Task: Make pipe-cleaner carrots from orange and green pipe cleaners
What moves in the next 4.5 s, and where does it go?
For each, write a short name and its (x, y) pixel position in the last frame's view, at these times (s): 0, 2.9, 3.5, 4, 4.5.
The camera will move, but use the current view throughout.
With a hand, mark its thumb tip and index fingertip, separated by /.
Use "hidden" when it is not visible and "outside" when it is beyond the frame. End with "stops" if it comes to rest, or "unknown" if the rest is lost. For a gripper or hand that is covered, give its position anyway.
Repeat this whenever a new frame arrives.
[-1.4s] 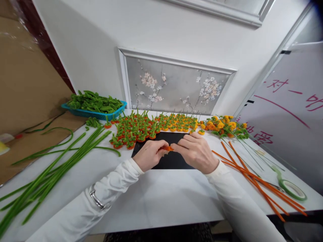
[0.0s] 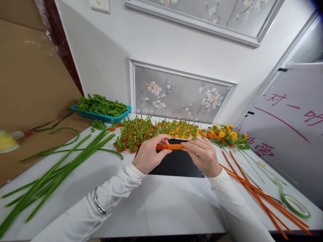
orange pipe cleaner coil: (170, 147) (167, 140) (167, 142) (167, 141) (169, 146)
thin wooden stick: (182, 147) (175, 141) (175, 142) (176, 141) (178, 147)
left hand: (170, 150)/(170, 141) (163, 174)/(170, 173) (214, 234)/outside (207, 218)/(213, 213) (178, 151)/(177, 147)

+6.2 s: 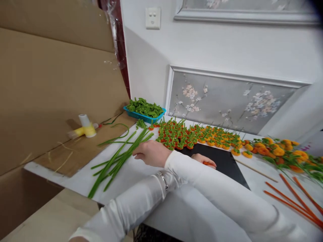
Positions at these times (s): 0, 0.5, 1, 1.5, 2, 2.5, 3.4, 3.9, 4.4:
orange pipe cleaner coil: hidden (211, 170) (206, 158) (201, 147) (201, 144) (201, 148) (205, 153) (208, 150) (208, 155)
green pipe cleaner: hidden hidden (168, 106) (232, 146) (236, 151) (235, 151) (229, 157) (229, 153) (226, 157)
right hand: (137, 156)/(134, 158) (114, 160)/(116, 162) (149, 130)/(149, 132) (240, 151)/(235, 147) (242, 153)/(234, 150) (241, 153)/(233, 150) (231, 156)/(223, 154) (236, 155)/(228, 154) (229, 158)/(222, 156)

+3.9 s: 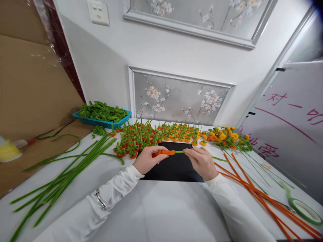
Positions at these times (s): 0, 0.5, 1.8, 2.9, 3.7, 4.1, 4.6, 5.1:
orange pipe cleaner coil: (166, 153) (167, 158) (168, 156) (166, 158) (168, 159) (171, 161) (167, 164) (171, 162)
green pipe cleaner: (183, 152) (181, 155) (181, 156) (180, 157) (179, 156) (179, 159) (174, 161) (177, 159)
left hand: (168, 155)/(169, 152) (169, 162)/(172, 157) (168, 161)/(170, 154) (168, 160)/(169, 158) (166, 163)/(172, 161) (168, 164)/(175, 163) (170, 152)/(172, 157) (172, 158)/(173, 165)
right hand: (188, 153)/(183, 152) (183, 156)/(178, 155) (182, 156)/(178, 156) (185, 158)/(181, 157) (184, 156)/(178, 153) (183, 157)/(177, 159) (179, 160)/(174, 160) (179, 159)/(176, 159)

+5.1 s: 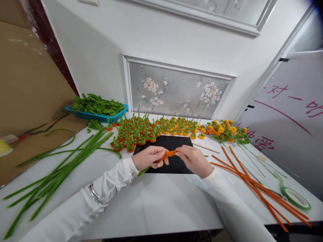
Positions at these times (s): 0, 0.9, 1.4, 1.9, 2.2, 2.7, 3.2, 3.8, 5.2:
orange pipe cleaner coil: (168, 155) (168, 153) (161, 145) (168, 155) (170, 151) (160, 139) (160, 137) (164, 139) (164, 141)
green pipe cleaner: (175, 153) (173, 153) (172, 146) (179, 144) (184, 145) (168, 145) (170, 141) (175, 137) (176, 138)
left hand: (170, 152)/(171, 159) (170, 155)/(173, 154) (159, 144)/(165, 139) (168, 162)/(172, 156) (168, 159)/(172, 156) (161, 144)/(162, 141) (161, 144)/(162, 141) (163, 143)/(164, 141) (164, 144)/(164, 143)
right hand: (177, 152)/(174, 153) (176, 154)/(171, 151) (186, 152)/(176, 155) (194, 139)/(188, 135) (204, 133)/(197, 130) (172, 153)/(173, 156) (173, 152)/(174, 157) (172, 153)/(169, 156) (172, 156)/(168, 156)

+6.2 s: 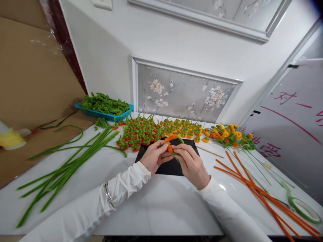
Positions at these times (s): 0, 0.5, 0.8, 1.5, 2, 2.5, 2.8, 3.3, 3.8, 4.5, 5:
orange pipe cleaner coil: (169, 142) (173, 145) (177, 152) (175, 154) (176, 158) (177, 160) (175, 161) (174, 165) (175, 166) (173, 159) (172, 154)
green pipe cleaner: (181, 140) (176, 167) (173, 162) (175, 163) (174, 166) (171, 171) (174, 153) (168, 172) (177, 154) (180, 151) (180, 149)
left hand: (170, 145)/(168, 145) (174, 149)/(172, 149) (171, 151)/(177, 148) (173, 155)/(178, 150) (175, 157)/(176, 154) (177, 157)/(178, 151) (178, 156)/(178, 156) (179, 156)/(180, 164) (180, 159)/(182, 165) (180, 164)/(178, 168) (174, 158)/(174, 158)
right hand: (179, 156)/(172, 152) (177, 156)/(172, 154) (184, 149)/(182, 144) (176, 156)/(178, 152) (179, 153)/(176, 156) (184, 152)/(178, 154) (190, 146)/(185, 148) (179, 153)/(175, 155) (187, 146)/(184, 147) (193, 144)/(189, 144) (198, 146)/(195, 146)

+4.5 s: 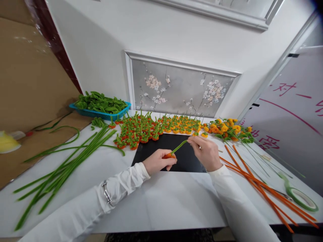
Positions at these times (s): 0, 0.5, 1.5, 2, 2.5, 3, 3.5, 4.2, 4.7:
orange pipe cleaner coil: (170, 156) (170, 151) (173, 153) (173, 152) (175, 149) (177, 147) (174, 148) (173, 145) (169, 151)
green pipe cleaner: (177, 148) (177, 146) (180, 153) (179, 154) (181, 152) (184, 147) (181, 151) (181, 146) (176, 151)
left hand: (178, 161)/(176, 165) (171, 155)/(172, 155) (174, 159)/(177, 150) (175, 158)/(178, 148) (174, 149)/(175, 146) (171, 147)/(174, 144) (176, 151)/(178, 149) (171, 151)/(174, 143) (171, 152)/(172, 147)
right hand: (190, 140)/(187, 141) (196, 142)/(193, 142) (178, 156)/(176, 156) (179, 151)/(177, 156) (182, 148)/(177, 150) (184, 146)/(178, 147) (180, 148)/(174, 147) (179, 149)/(173, 143) (180, 149)/(174, 148)

